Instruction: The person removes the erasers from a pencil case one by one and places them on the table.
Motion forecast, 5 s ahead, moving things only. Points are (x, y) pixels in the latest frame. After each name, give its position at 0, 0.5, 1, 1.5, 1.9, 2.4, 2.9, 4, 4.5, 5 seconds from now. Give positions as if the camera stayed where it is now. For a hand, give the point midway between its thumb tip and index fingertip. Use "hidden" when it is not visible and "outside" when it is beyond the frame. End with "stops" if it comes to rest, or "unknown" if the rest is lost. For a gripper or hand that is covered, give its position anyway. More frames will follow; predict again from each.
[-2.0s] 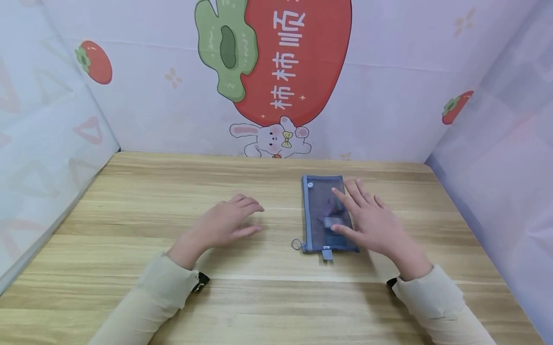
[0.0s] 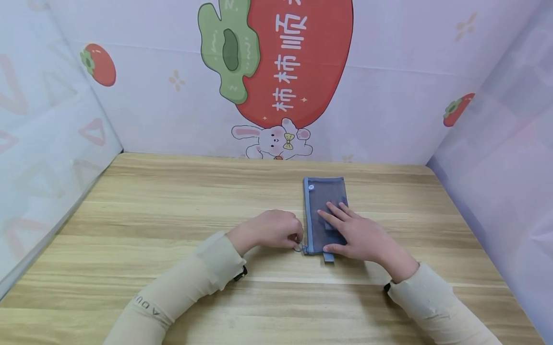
left hand: (298, 246) (299, 244) (302, 243) (302, 240) (303, 239) (305, 238) (305, 236) (302, 240) stops

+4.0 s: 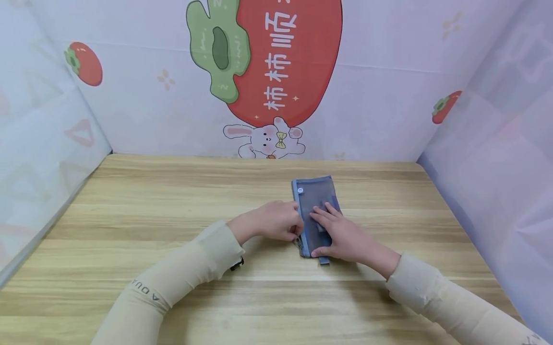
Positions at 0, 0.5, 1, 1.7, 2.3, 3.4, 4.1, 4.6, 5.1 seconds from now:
left hand: (295, 239) (295, 237) (294, 241) (295, 231) (294, 223) (295, 216) (295, 211) (292, 201) (289, 191)

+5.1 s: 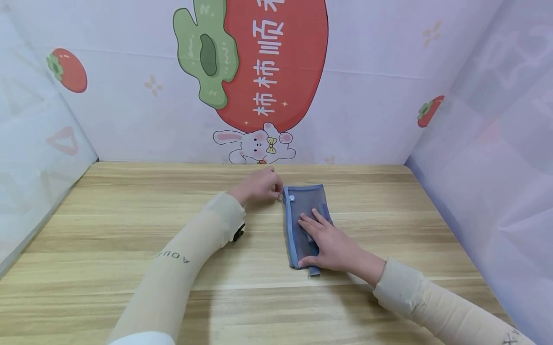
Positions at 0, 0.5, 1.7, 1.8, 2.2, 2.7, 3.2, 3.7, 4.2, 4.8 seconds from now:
blue mesh pencil case: (309, 225) (309, 226) (310, 229) (311, 228) (311, 227) (311, 219) (319, 221) (323, 220) stops
left hand: (280, 195) (280, 191) (278, 192) (280, 195) (285, 229) (300, 245) (304, 232) (306, 229) (307, 234) (311, 239)

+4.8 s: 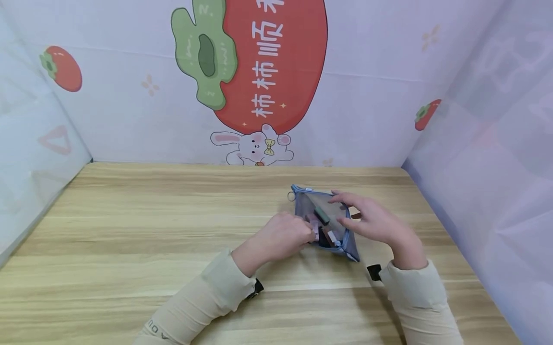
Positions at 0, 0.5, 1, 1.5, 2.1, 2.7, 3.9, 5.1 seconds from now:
left hand: (309, 243) (306, 246) (320, 235) (331, 241) (334, 240) (335, 240) (330, 232) (322, 233)

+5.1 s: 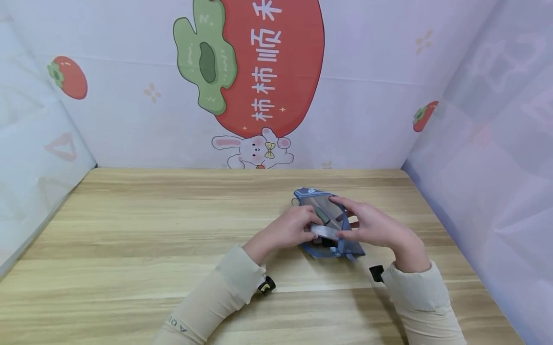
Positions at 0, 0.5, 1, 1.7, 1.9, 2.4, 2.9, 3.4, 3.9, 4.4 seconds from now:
white eraser: (325, 232) (322, 232) (314, 222) (305, 216) (301, 212) (291, 207) (274, 202) (258, 202) (242, 204) (237, 207)
left hand: (321, 233) (319, 233) (309, 224) (300, 217) (296, 214) (286, 210) (270, 205) (253, 204) (237, 207) (231, 209)

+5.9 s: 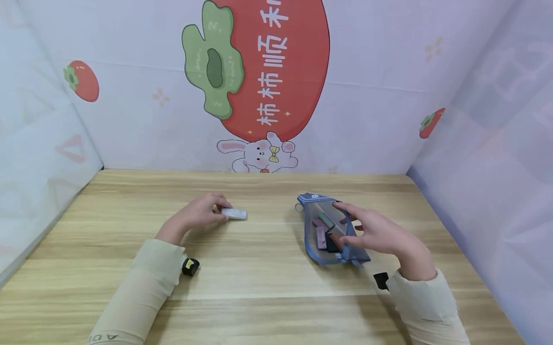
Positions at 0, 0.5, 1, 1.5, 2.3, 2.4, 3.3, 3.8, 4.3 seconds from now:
left hand: (228, 216) (228, 217) (227, 216) (229, 216) (238, 207) (240, 206) (266, 211) (282, 217) (296, 224)

